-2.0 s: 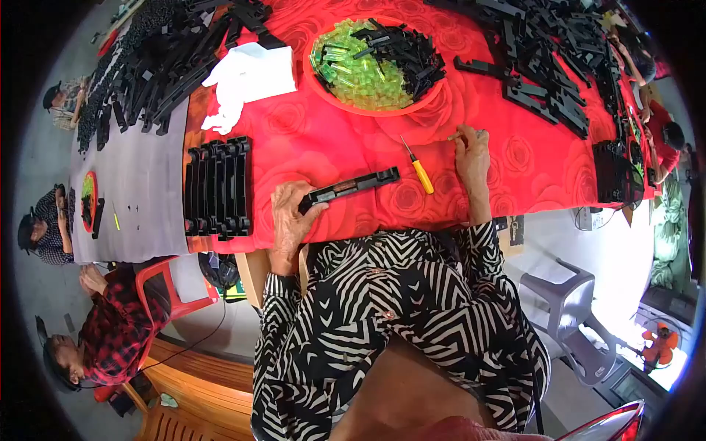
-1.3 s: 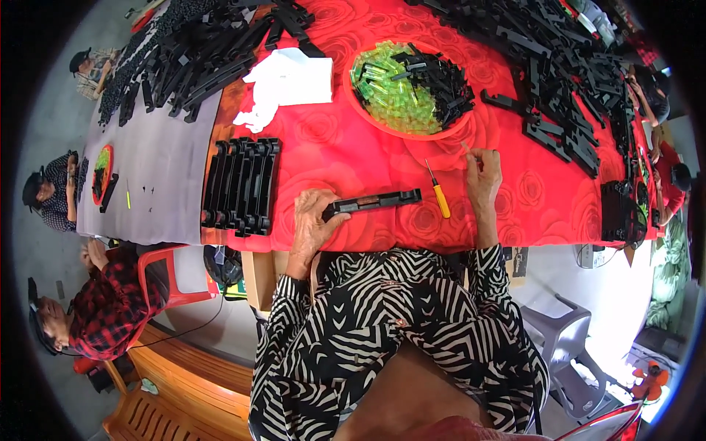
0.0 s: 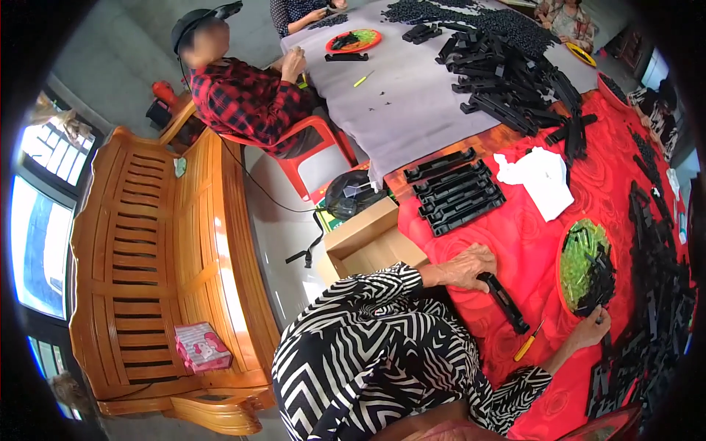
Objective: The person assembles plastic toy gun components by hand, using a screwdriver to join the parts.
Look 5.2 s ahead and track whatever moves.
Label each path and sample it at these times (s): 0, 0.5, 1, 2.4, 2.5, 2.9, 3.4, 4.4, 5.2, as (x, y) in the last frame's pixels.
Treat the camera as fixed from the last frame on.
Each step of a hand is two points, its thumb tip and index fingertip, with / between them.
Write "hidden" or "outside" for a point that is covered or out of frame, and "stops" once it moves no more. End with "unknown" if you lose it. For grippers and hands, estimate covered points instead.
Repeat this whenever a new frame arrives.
long black plastic toy gun slide: (504, 301) (506, 299) (507, 304) (509, 303) (509, 303) (509, 303) (509, 303) (510, 296) (518, 312)
small black plastic insert: (600, 316) (603, 312) (559, 294) (518, 325) (516, 325) (513, 328) (513, 328) (537, 328) (538, 326)
left hand: (483, 295)/(491, 275) (486, 292)/(493, 274) (507, 287)/(512, 265) (507, 313)/(503, 314) (505, 318)/(505, 317) (505, 324)/(505, 319) (504, 323)/(502, 318) (494, 283)/(508, 261) (493, 298)/(502, 283)
right hand: (600, 305)/(601, 309) (605, 300)/(606, 301) (571, 304)/(570, 304) (521, 328)/(524, 323) (520, 331)/(524, 326) (521, 333)/(524, 330) (516, 334)/(519, 336) (541, 334)/(541, 336) (533, 331)/(537, 333)

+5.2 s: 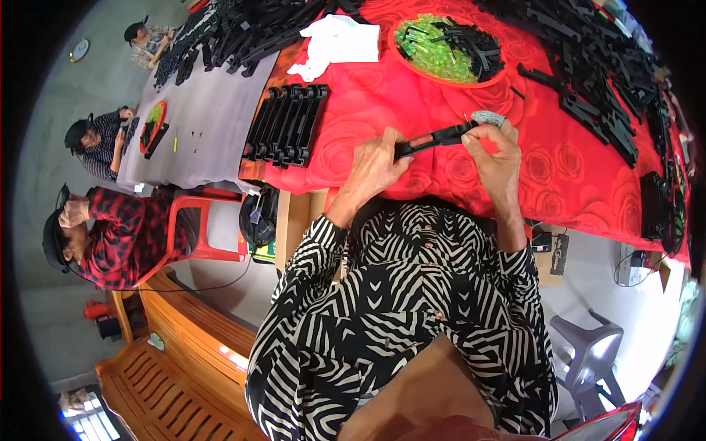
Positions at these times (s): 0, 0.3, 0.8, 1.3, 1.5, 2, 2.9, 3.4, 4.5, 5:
long black plastic toy gun slide: (432, 140) (437, 150) (443, 159) (439, 159) (441, 159) (441, 158) (445, 153) (438, 148) (445, 140) (443, 142)
left hand: (405, 157)/(395, 138) (419, 172)/(412, 153) (436, 188)/(433, 165) (437, 186)/(438, 161) (438, 186)/(438, 162) (433, 171)/(437, 164) (436, 165)/(433, 170) (420, 160)/(416, 160) (425, 156)/(424, 156) (424, 153)/(418, 153)
right hand: (464, 138)/(470, 135) (456, 143)/(461, 141) (457, 149)/(461, 145) (449, 151)/(452, 146) (448, 150)/(453, 145) (444, 149)/(451, 141) (444, 147)/(452, 141) (452, 141)/(470, 121) (448, 149)/(479, 109) (450, 150)/(480, 111)

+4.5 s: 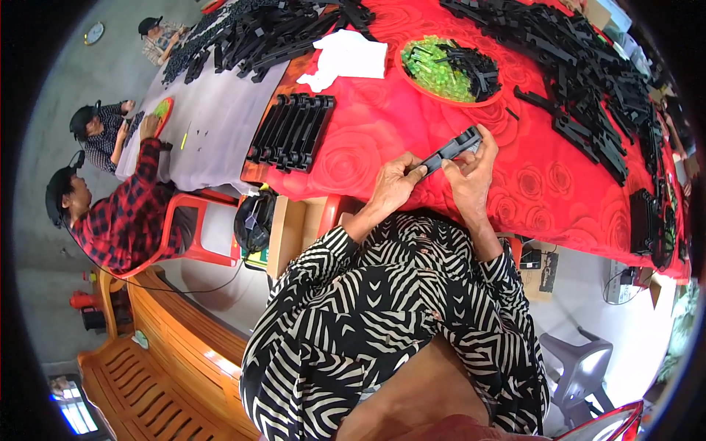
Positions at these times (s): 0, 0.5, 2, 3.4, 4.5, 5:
right hand: (445, 163)/(477, 127) (447, 164)/(477, 128) (444, 168)/(471, 134) (443, 174)/(471, 141) (442, 178)/(473, 145) (441, 167)/(466, 135)

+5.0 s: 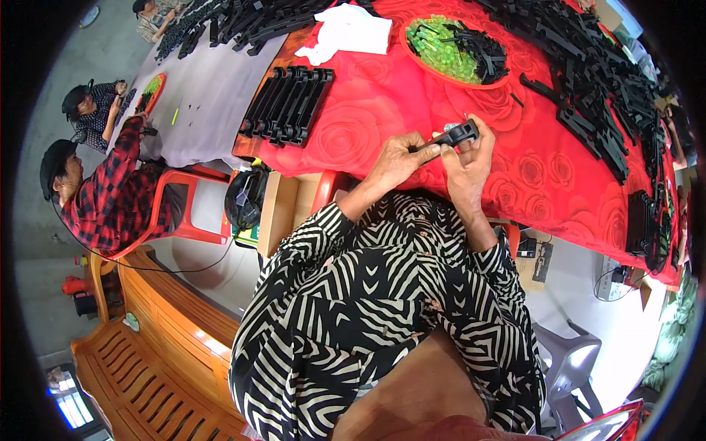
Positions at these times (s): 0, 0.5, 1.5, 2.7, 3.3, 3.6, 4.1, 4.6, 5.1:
long black plastic toy gun slide: (445, 139) (444, 144) (420, 159) (438, 108) (430, 119) (434, 121) (443, 134) (445, 144) (443, 147)
left hand: (434, 147)/(424, 156) (430, 154)/(424, 155) (423, 164)/(412, 160) (439, 127)/(439, 127) (430, 122)/(428, 128) (435, 129)/(432, 133) (436, 144)/(435, 144) (438, 150)/(438, 151) (443, 152)/(443, 154)
right hand: (443, 147)/(470, 116) (454, 144)/(477, 116) (438, 165)/(440, 145) (449, 135)/(457, 126) (440, 147)/(446, 131) (463, 138)/(464, 119) (472, 154)/(461, 128) (463, 157)/(452, 137) (464, 157)/(453, 138)

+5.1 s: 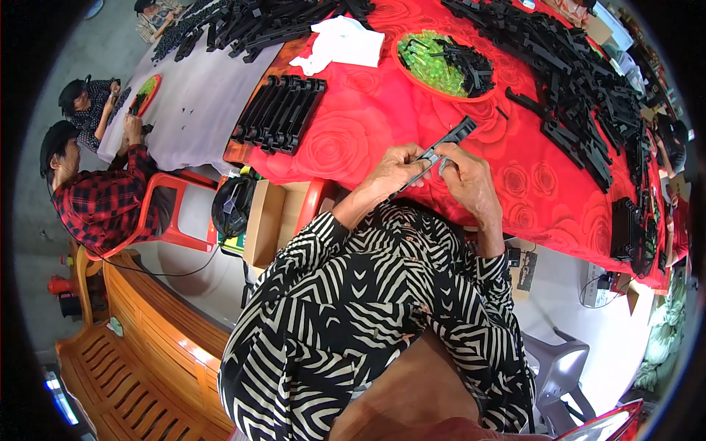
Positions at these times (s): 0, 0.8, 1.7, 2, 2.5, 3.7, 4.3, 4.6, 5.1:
long black plastic toy gun slide: (430, 158) (444, 163) (448, 168) (448, 167) (449, 166) (459, 172) (462, 168) (458, 168) (461, 162)
left hand: (430, 163)/(430, 164) (437, 169)/(435, 169) (439, 174)/(432, 179) (439, 175)/(431, 182) (438, 175)/(431, 181) (429, 188)/(432, 179) (425, 175)/(430, 172) (421, 163)/(429, 164) (404, 140)/(420, 145)
right hand: (450, 167)/(440, 148) (478, 136)/(479, 116) (461, 149)/(463, 140) (460, 150)/(464, 142) (459, 149)/(465, 142) (492, 141)/(488, 136) (510, 147)/(502, 137) (513, 148)/(504, 137) (519, 153)/(514, 142)

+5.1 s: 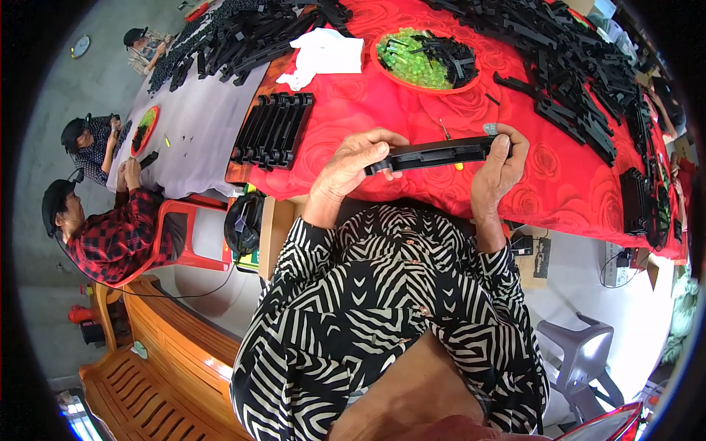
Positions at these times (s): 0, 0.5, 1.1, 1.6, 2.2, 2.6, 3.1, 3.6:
long black plastic toy gun slide: (435, 154) (428, 148) (412, 157) (336, 138) (312, 128) (316, 125) (346, 126) (346, 126)
left hand: (384, 141)/(404, 144) (376, 129)/(393, 137) (393, 175)/(384, 159) (332, 173)/(316, 170) (312, 159)/(301, 162) (321, 155)/(309, 143) (394, 163)/(396, 141) (114, 372)/outside
right hand: (504, 135)/(499, 125) (493, 131)/(488, 124) (480, 133)/(469, 134) (451, 148)/(449, 144) (439, 154)/(441, 148) (432, 158)/(435, 150) (430, 159)/(432, 153) (426, 158)/(427, 155)

